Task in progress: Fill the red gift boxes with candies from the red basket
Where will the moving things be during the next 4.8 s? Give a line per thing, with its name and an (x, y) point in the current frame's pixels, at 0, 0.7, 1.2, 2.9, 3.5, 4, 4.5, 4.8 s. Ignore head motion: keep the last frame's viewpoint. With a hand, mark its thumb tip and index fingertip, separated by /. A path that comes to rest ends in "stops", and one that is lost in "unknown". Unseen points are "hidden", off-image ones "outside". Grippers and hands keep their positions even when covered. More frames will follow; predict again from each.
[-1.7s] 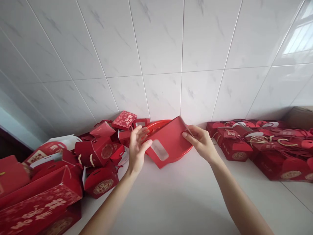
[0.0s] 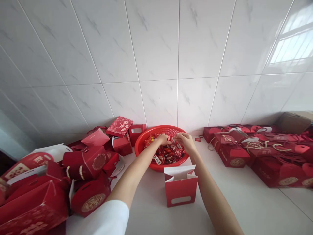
handful of red wrapped candies: hidden (172, 132) (174, 135) (177, 138) (182, 136) (177, 131) (183, 133) (183, 133)
left hand: (175, 141)/(169, 141) (171, 139)/(168, 138) (172, 138)/(172, 136) (168, 150)/(170, 144) (171, 146)/(173, 141) (174, 132)/(174, 127) unknown
right hand: (176, 131)/(177, 135) (175, 133)/(175, 132) (178, 134)/(178, 133) (178, 137)/(179, 135) (180, 133)/(183, 133) (180, 131)/(183, 133) (186, 129)/(188, 132) (185, 129)/(188, 132)

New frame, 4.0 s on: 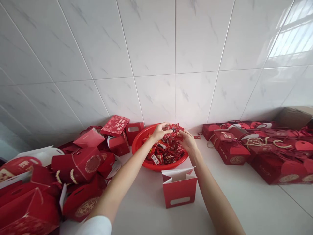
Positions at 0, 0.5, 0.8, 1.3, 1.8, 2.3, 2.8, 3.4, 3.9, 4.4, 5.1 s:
red gift box with clear window: (180, 189) (180, 189) (180, 189) (180, 189) (180, 189) (180, 189) (180, 189) (180, 189) (180, 187) (174, 181) (175, 182)
handful of red wrapped candies: (175, 130) (181, 131) (182, 131) (178, 133) (179, 133) (183, 132) (186, 130) (187, 132) (187, 150) (180, 157) (177, 160)
right hand: (178, 130)/(181, 132) (184, 128)/(186, 131) (183, 128)/(186, 130) (181, 128)/(183, 128) (182, 128)/(183, 129) (184, 127)/(185, 128) (187, 125)/(189, 125) (187, 127)/(190, 128) (185, 149)/(185, 144) (175, 160)/(173, 157) (172, 165)/(170, 157)

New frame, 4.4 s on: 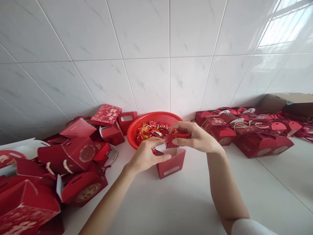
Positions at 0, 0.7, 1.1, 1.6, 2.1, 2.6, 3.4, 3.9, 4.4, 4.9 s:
handful of red wrapped candies: (177, 138) (174, 142) (174, 145) (173, 143) (169, 142) (170, 143) (170, 143) (177, 140) (170, 144) (171, 173)
left hand: (171, 156)/(168, 145) (170, 158)/(169, 143) (168, 157)/(169, 141) (167, 154)/(169, 139) (166, 153)/(169, 137) (167, 154)/(168, 137) (166, 150)/(169, 137) (165, 151)/(169, 140) (165, 154)/(170, 140) (164, 157)/(168, 140)
right hand: (173, 141)/(171, 139) (169, 147)/(167, 140) (176, 149)/(171, 144) (173, 148)/(175, 143) (173, 146)/(172, 141) (172, 149)/(172, 144) (171, 146)/(172, 143) (174, 146)/(173, 139) (168, 150)/(165, 146) (170, 145)/(167, 144)

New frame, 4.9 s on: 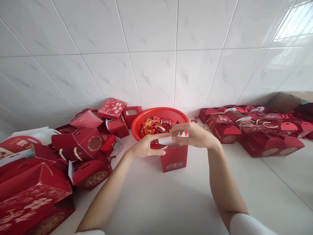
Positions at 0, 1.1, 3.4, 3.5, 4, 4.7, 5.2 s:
red gift box with clear window: (174, 155) (170, 146) (258, 152) (259, 149) (264, 143) hidden hidden
red floral gift box with white flap: (112, 108) (112, 108) (112, 108) (112, 108) (112, 108) (107, 103) (157, 124)
handful of red wrapped candies: (173, 166) (169, 158) hidden hidden hidden hidden hidden
left hand: (166, 151)/(171, 134) (157, 128)/(157, 128) (170, 138)/(170, 137) (169, 138)/(169, 137) (138, 122)/(139, 119) (111, 106)/(110, 101) (137, 111)/(142, 110)
right hand: (173, 139)/(170, 138) (175, 121)/(170, 126) (271, 143)/(276, 145) (273, 141)/(280, 143) (274, 135)/(282, 136) (223, 127)/(220, 127) (194, 109)/(192, 104)

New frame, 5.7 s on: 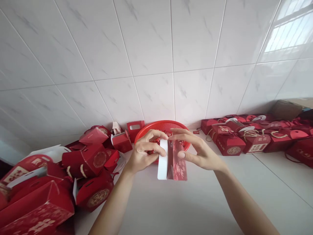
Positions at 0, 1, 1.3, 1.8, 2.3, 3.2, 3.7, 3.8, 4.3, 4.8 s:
red floral gift box with white flap: (174, 160) (162, 178) (162, 178) (168, 178) stops
left hand: (166, 149)/(165, 158) (161, 171)/(166, 162) (163, 165)/(167, 162) (165, 153)/(169, 156) (167, 154)/(174, 141) (173, 157)/(176, 148) (174, 157)/(180, 149) (175, 156)/(179, 152) (174, 146)/(168, 143) (173, 135)/(170, 131)
right hand: (177, 155)/(170, 140) (170, 168)/(177, 168) (170, 167)/(176, 170) (181, 133)/(182, 136) (179, 139)/(179, 141) (178, 141)/(178, 142) (178, 141)/(177, 142) (177, 141)/(177, 142) (178, 136)/(179, 135) (173, 134)/(177, 128)

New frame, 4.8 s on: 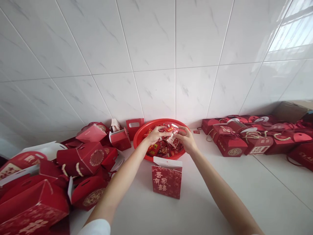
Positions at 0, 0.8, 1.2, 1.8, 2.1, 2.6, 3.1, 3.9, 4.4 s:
handful of red and white wrapped candies: (172, 133) (173, 131) (176, 130) (175, 130) (174, 131) (174, 131) (177, 130) (181, 131) (182, 133)
left hand: (173, 134)/(171, 130) (168, 125)/(170, 129) (169, 132)/(172, 126) (170, 135)/(172, 124) (171, 137)/(174, 133) (169, 128)/(171, 129) (172, 131)/(173, 129) (167, 132)/(168, 120) (169, 153)/(172, 150)
right hand: (174, 134)/(178, 127) (177, 132)/(180, 128) (177, 133)/(178, 128) (178, 133)/(180, 129) (176, 134)/(173, 132) (174, 133)/(173, 133) (179, 128)/(182, 130) (182, 127)/(182, 127) (182, 127)/(182, 128)

